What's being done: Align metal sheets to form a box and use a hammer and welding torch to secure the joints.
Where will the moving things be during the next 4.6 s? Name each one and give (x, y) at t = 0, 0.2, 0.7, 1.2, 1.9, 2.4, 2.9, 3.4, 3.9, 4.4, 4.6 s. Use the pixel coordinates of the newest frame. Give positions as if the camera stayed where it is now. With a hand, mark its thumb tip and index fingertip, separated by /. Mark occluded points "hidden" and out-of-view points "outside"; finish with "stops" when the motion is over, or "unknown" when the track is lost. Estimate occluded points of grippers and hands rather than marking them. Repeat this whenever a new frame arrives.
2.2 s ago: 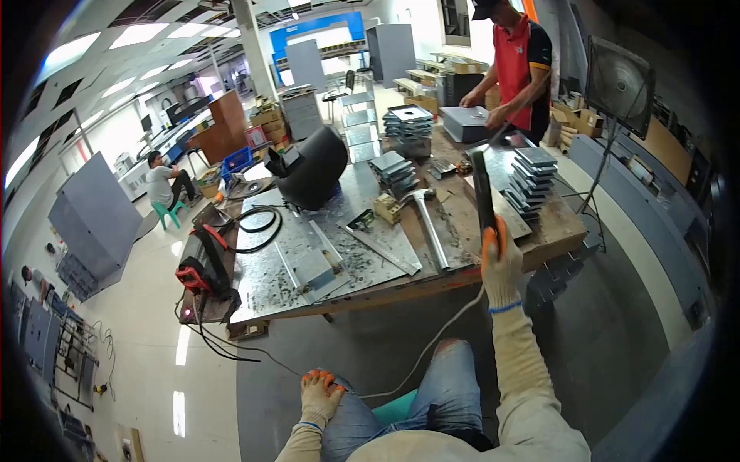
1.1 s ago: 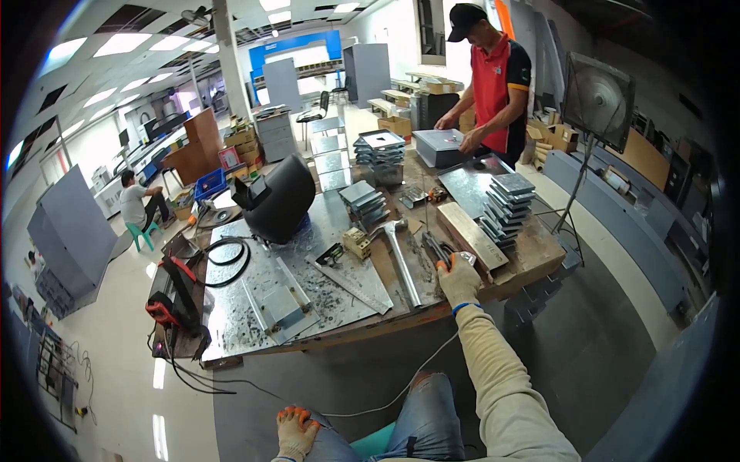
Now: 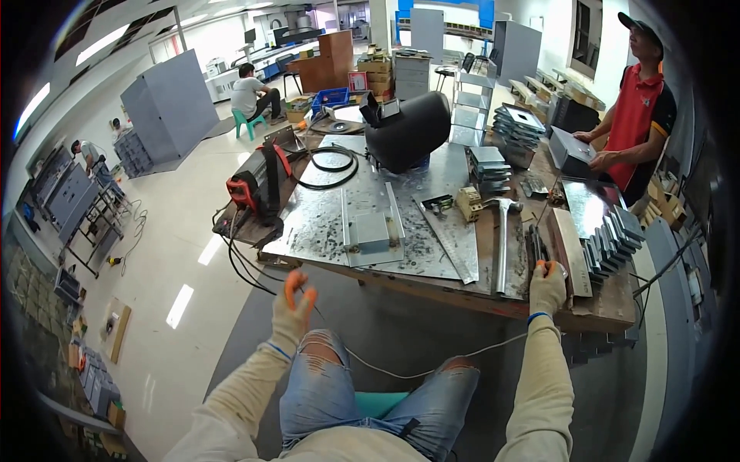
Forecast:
small square metal end plate: (628, 223) (628, 223) (628, 223) (628, 223) (626, 223) (591, 263) (374, 359) (373, 358) (380, 356) (393, 357) (395, 358)
left hand: (311, 294)/(299, 273) (336, 220)/(327, 196) (359, 212)/(356, 198) (356, 212)/(359, 203) (356, 215)/(357, 207) (359, 208)/(355, 202) (361, 212)/(358, 206) (354, 220)/(357, 216) (356, 223)/(356, 202) (363, 223)/(368, 217) (365, 221)/(369, 215)
right hand: (543, 267)/(549, 268) (544, 267)/(549, 269) (541, 268)/(546, 271) (574, 237)/(592, 234) (617, 225)/(638, 218) (561, 283)/(611, 247) (358, 383)/(387, 345) (359, 381)/(385, 345) (367, 384)/(391, 343) (375, 382)/(400, 343) (381, 383)/(405, 345)

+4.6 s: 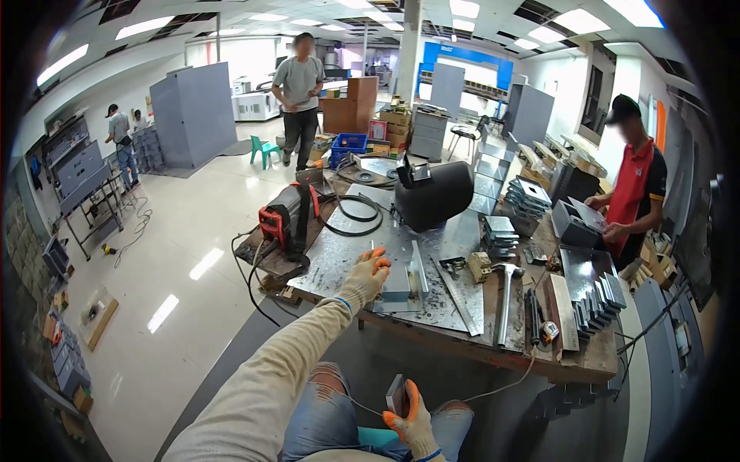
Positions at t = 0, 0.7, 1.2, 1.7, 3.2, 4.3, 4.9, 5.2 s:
small square metal end plate: (397, 396) (407, 400) (419, 397) (467, 301) (421, 247) (415, 249) stops
U-shaped sheet metal box body: (399, 282) (399, 280) (424, 246) (405, 280) (412, 290) stops
left hand: (383, 271)/(387, 266) (368, 282)/(377, 279) (394, 243)/(399, 242) (387, 295)/(396, 290) (410, 245)/(413, 247) (403, 245)/(409, 245) (399, 248)/(405, 248) (396, 251)/(401, 250)
right hand: (384, 418)/(408, 385) (390, 422)/(416, 390) (401, 419)/(429, 387) (448, 341)/(479, 276) (437, 243)/(431, 246) (434, 241)/(432, 254) (440, 244)/(440, 241) (431, 252)/(428, 241)

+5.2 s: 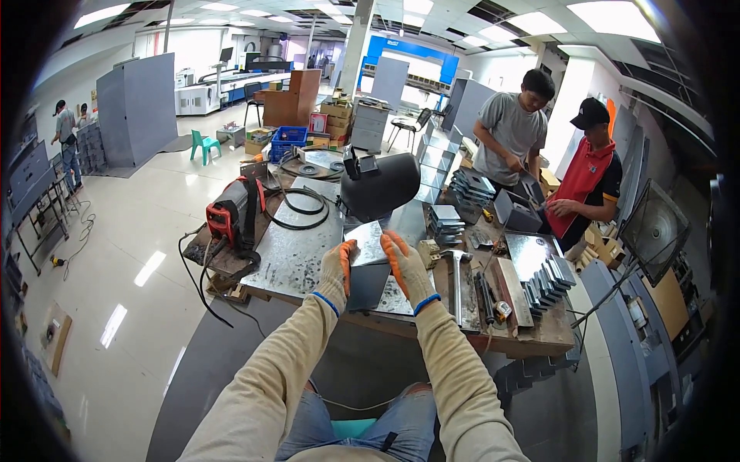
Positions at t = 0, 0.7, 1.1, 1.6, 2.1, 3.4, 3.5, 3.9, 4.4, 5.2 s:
U-shaped sheet metal box body: (367, 282) (367, 277) (363, 276) (357, 277) (365, 276) (363, 276) (361, 276) (362, 277) (364, 276) (352, 240)
steel claw hammer: (457, 285) (457, 285) (459, 284) (462, 284) (427, 228) (440, 284) (442, 292) (432, 263) (425, 247) (412, 389)
left hand: (349, 242)/(354, 241) (358, 240)/(363, 242) (362, 245)/(368, 251) (360, 244)/(365, 251) (362, 242)/(366, 253) (360, 249)/(360, 251) (360, 246)/(361, 249) (359, 250)/(358, 246) (360, 251)/(358, 245) (345, 264)/(343, 236)
right hand: (386, 241)/(382, 231) (419, 277)/(418, 265) (450, 301)/(462, 293) (461, 296)/(468, 284) (437, 273)/(440, 244) (439, 331)/(443, 304) (442, 337)/(447, 310) (435, 316)/(439, 284) (425, 294)/(428, 266) (403, 424)/(404, 417)

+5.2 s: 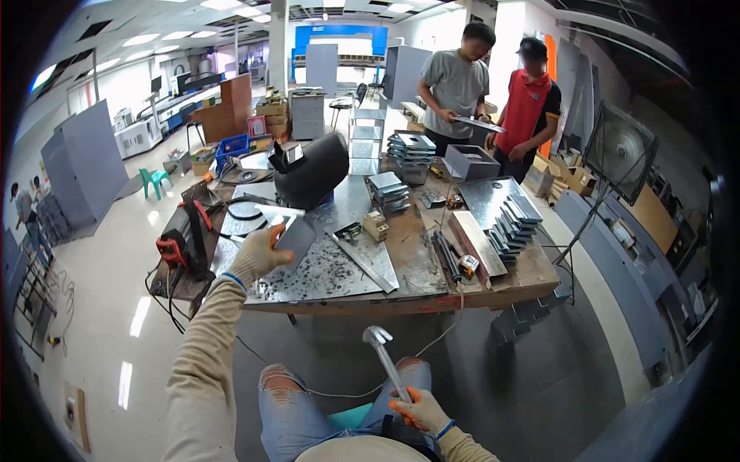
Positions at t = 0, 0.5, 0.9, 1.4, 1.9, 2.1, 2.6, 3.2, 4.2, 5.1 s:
U-shaped sheet metal box body: (289, 234) (276, 253) (279, 256) (303, 243) (319, 250) (314, 254) (316, 256) stops
steel claw hammer: (391, 367) (394, 367) (394, 364) (390, 366) (367, 338) (345, 309) (335, 303) (343, 298) (346, 292) (337, 284)
left hand: (287, 260)/(280, 232) (263, 251)/(245, 231) (251, 244)/(245, 253) (296, 259)/(278, 247) (315, 214)/(314, 198) (333, 225)/(334, 222) (333, 209)/(336, 224) (338, 216)/(340, 224) stops
right hand: (394, 404)/(395, 396) (389, 400)/(389, 395) (391, 398)/(391, 391) (389, 402)/(389, 394) (374, 379)/(376, 362) (361, 353)/(365, 327) (355, 352)/(352, 323) (363, 344)/(360, 318) (360, 341)/(360, 313) (348, 325)/(349, 302)

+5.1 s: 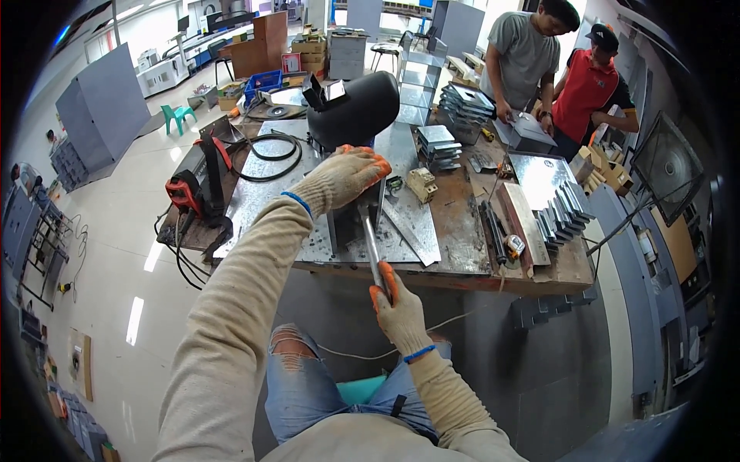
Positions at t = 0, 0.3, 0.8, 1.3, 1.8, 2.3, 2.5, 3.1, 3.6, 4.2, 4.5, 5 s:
small square metal end plate: (353, 238) (350, 235) (355, 232) (354, 234) (353, 226) (351, 229) (356, 230) (337, 230) (358, 200) (356, 219) (363, 227) (363, 224)
U-shaped sheet metal box body: (354, 218) (351, 216) (356, 214) (355, 215) (353, 207) (350, 210) (358, 206) (331, 203) (328, 198) (318, 217) (323, 225) (331, 231)
steel claw hammer: (372, 247) (369, 242) (358, 252) (375, 246) (460, 268) (478, 291) (475, 292) (469, 293) (473, 291) (474, 293) (470, 294) (478, 296)
left hand: (384, 170)/(384, 173) (383, 170)/(381, 173) (381, 170)/(382, 175) (383, 164)/(383, 168) (378, 171)/(380, 169) (376, 179)/(370, 158) (364, 197)/(362, 170) (294, 204)/(294, 194) (294, 239)/(290, 224) (301, 259)/(297, 245) (322, 293)/(318, 272) (360, 241)/(351, 189)
right hand: (378, 296)/(383, 270) (376, 292)/(381, 266) (374, 302)/(376, 275) (380, 292)/(383, 264) (441, 331)/(460, 302) (470, 335)/(482, 313) (465, 332)/(476, 314) stops

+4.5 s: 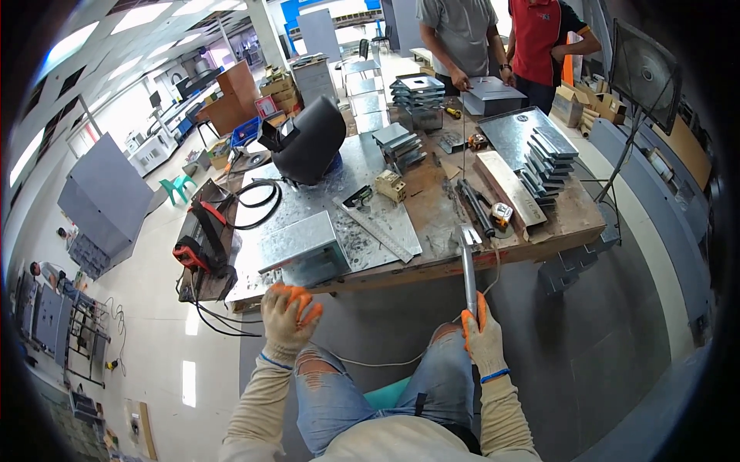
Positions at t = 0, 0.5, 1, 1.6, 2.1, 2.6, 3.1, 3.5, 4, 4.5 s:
small square metal end plate: (339, 240) (338, 238) (342, 237) hidden hidden hidden hidden hidden hidden (330, 228)
U-shaped sheet metal box body: (302, 249) (313, 252) (319, 254) (325, 249) (325, 250) (324, 250) (325, 249) (324, 250) (326, 249) (311, 251)
steel claw hammer: (469, 275) (477, 276) (337, 324) (339, 282) (340, 287) (342, 300) (343, 296) (341, 279) (340, 283) (389, 293)
left hand: (318, 310)/(307, 291) (339, 254)/(321, 210) (344, 242)/(324, 204) (336, 252)/(317, 210) (336, 251)/(317, 210) (339, 250)/(317, 210) (340, 249)/(318, 206) (339, 249)/(318, 208) (336, 249)/(319, 205) (344, 242)/(310, 211)
right hand: (467, 317)/(476, 295) (471, 317)/(480, 298) (364, 362)/(362, 331) (357, 310)/(356, 296) (360, 316)/(361, 301) (364, 336)/(365, 319) (364, 333)/(367, 319) (362, 305)/(360, 297) (358, 311)/(358, 297) (413, 336)/(402, 312)

